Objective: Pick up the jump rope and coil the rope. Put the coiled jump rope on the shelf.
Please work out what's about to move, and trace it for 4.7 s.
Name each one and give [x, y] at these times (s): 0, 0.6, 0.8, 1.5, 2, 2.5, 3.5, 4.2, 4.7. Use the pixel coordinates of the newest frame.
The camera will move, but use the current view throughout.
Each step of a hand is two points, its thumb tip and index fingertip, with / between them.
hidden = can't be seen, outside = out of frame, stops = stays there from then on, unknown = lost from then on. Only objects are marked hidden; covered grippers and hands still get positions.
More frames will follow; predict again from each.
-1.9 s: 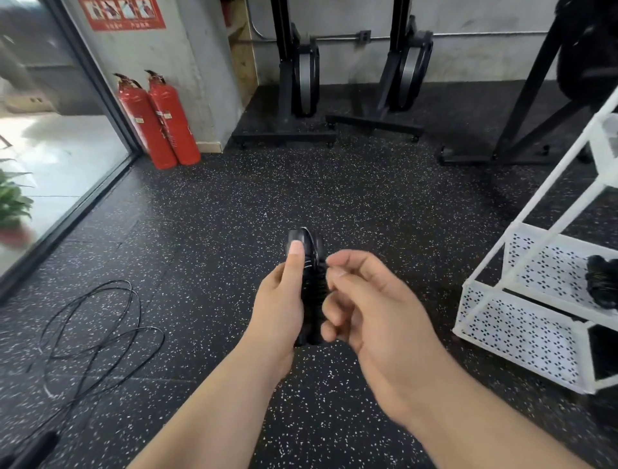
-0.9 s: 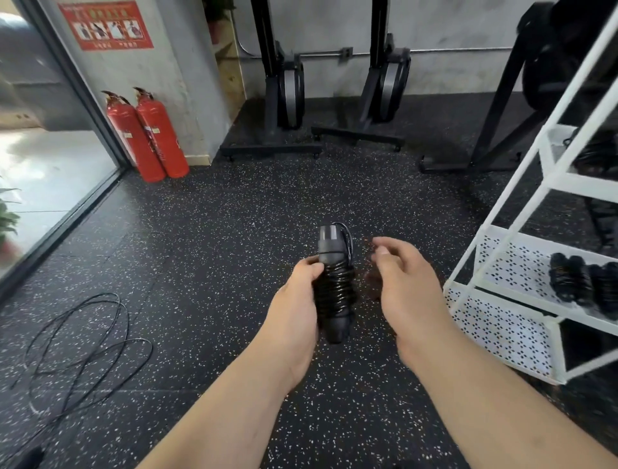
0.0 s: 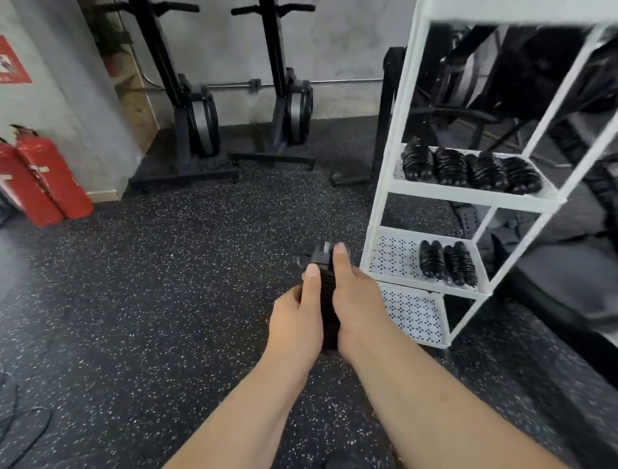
coiled black jump rope: [326, 293] [370, 279] [382, 274] [411, 248] [409, 252] [413, 253] [421, 272] stops
left hand: [314, 264]/[332, 294] [356, 268]/[368, 283] [361, 271]/[384, 284] [384, 303]/[375, 296] [376, 304]/[368, 299] [388, 302]/[370, 290] [139, 388]/[112, 356] outside outside
right hand: [338, 242]/[314, 267] [367, 266]/[370, 263] [367, 298]/[381, 262] [398, 255]/[428, 243] [397, 257]/[426, 245] [393, 260]/[420, 241] [185, 351]/[217, 286] outside outside

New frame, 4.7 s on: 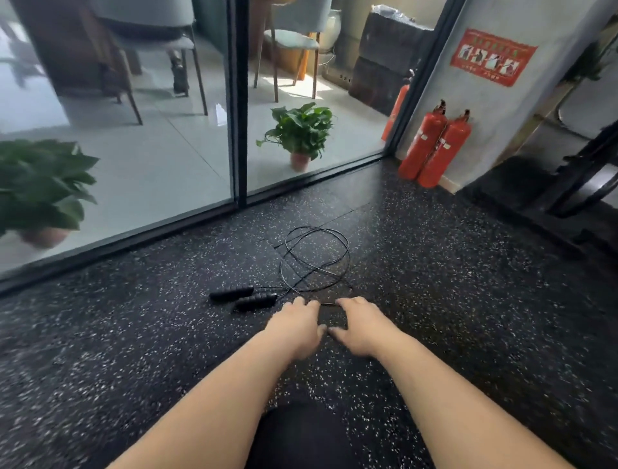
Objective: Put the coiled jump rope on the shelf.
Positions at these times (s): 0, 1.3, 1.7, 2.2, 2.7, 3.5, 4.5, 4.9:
black jump rope with foam handles: [275, 288] [249, 297] [237, 298] [287, 309] [476, 301] outside [588, 383] [598, 369]
left hand: [323, 325]/[312, 305] [249, 302]/[251, 297] [236, 295]/[236, 285] [292, 318]/[287, 295] [491, 309]/[498, 281] outside outside outside
right hand: [328, 326]/[339, 296] [287, 321]/[286, 310] [285, 323]/[283, 314] [327, 312]/[329, 290] [531, 323]/[525, 313] outside outside outside

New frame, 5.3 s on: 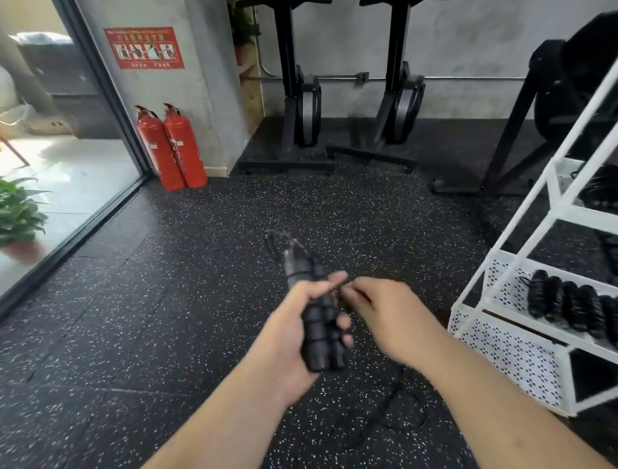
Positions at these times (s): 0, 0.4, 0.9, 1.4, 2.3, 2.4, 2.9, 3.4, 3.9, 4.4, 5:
black jump rope with foam handles: [315, 309] [247, 273] [261, 277] [284, 285] [317, 302] [325, 305] [253, 286] [306, 292] [294, 289] [280, 288] [263, 289]
left hand: [335, 291]/[348, 279] [262, 251]/[273, 243] [279, 254]/[287, 252] [302, 267]/[306, 261] [338, 281]/[347, 273] [349, 287]/[357, 277] [275, 275]/[270, 277] [317, 303]/[310, 269] [324, 270]/[316, 272] [290, 247]/[290, 270] [278, 272]/[275, 276]
right hand: [347, 286]/[349, 305] [370, 270]/[372, 296] [367, 279]/[370, 303] [358, 288]/[365, 313] [350, 281]/[356, 300] [345, 284]/[349, 298] [382, 276]/[387, 297] [373, 281]/[365, 249] [374, 250]/[358, 268] [310, 286]/[306, 292] [280, 317]/[281, 286]

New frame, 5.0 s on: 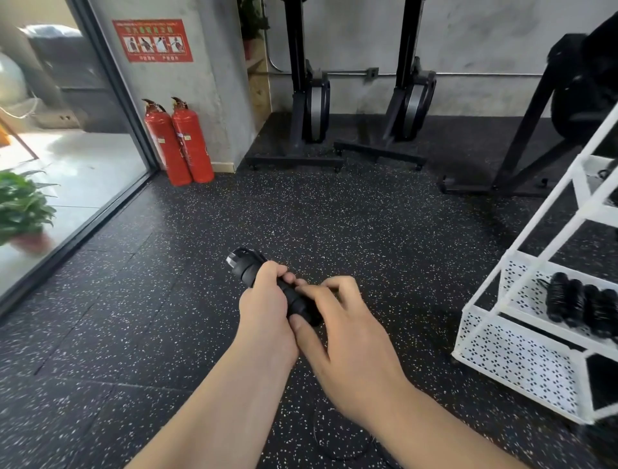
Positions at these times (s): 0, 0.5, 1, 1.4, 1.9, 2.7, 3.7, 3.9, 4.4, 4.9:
black jump rope with foam handles: [277, 287] [290, 292] [352, 293] [350, 318] [344, 323] [338, 320] [351, 359] [364, 361] [370, 336] [294, 289]
left hand: [292, 271]/[289, 274] [294, 247]/[304, 273] [347, 314]/[322, 234] [344, 340]/[332, 300] [355, 343]/[322, 308] [330, 338]/[322, 306] [339, 373]/[333, 343] [352, 377]/[347, 345] [360, 363]/[353, 321] [300, 309]/[276, 293]
right hand: [297, 317]/[297, 285] [306, 312]/[304, 284] [374, 285]/[373, 302] [355, 276]/[363, 318] [351, 279]/[356, 321] [363, 276]/[363, 312] [356, 309]/[351, 308] [367, 318]/[364, 317] [363, 287]/[363, 302] [323, 326]/[319, 334]

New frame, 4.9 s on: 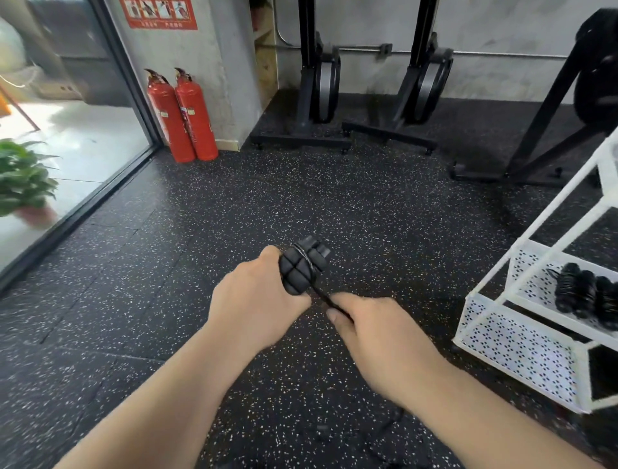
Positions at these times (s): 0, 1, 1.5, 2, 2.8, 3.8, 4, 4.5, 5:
black jump rope with foam handles: [299, 268] [385, 349] [348, 287] [312, 287] [396, 332] [324, 294] [355, 329] [399, 326] [363, 270]
left hand: [305, 289]/[281, 272] [386, 377]/[367, 333] [359, 320]/[341, 280] [311, 307]/[293, 274] [382, 369]/[384, 314] [320, 316]/[309, 297] [345, 351]/[337, 322] [394, 373]/[392, 319] [368, 319]/[356, 263]
right hand: [329, 306]/[323, 314] [375, 297]/[390, 306] [368, 291]/[362, 313] [339, 309]/[347, 311] [383, 275]/[396, 301] [346, 303]/[346, 299] [359, 303]/[365, 302] [393, 280]/[399, 301] [379, 281]/[378, 305]

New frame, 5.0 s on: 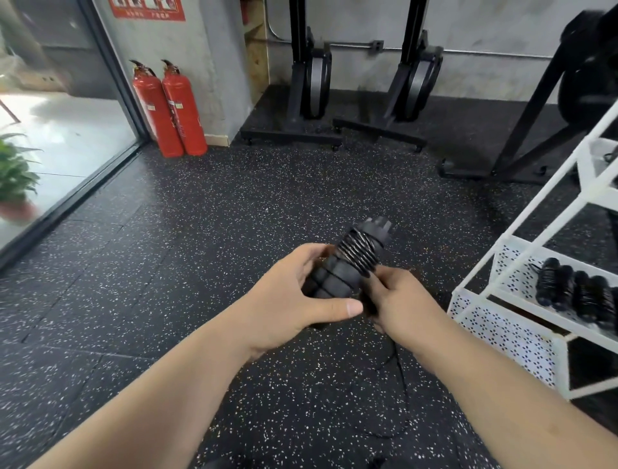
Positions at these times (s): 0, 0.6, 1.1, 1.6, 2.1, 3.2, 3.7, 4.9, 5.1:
black jump rope with foam handles: [348, 264] [322, 284] [370, 348] [388, 315] [355, 272] [370, 360] [398, 296] [347, 328] [363, 343]
left hand: [352, 313]/[341, 257] [311, 313]/[311, 283] [344, 384]/[377, 276] [364, 361]/[381, 239] [348, 314]/[354, 251] [335, 366]/[351, 345] [389, 352]/[372, 287] [335, 352]/[346, 308] [340, 362]/[359, 317]
right hand: [364, 275]/[362, 299] [330, 305]/[343, 304] [359, 315]/[377, 307] [360, 273]/[362, 297] [367, 285]/[359, 298] [365, 335]/[375, 327] [405, 294]/[403, 306] [348, 312]/[359, 310] [355, 321]/[367, 305]

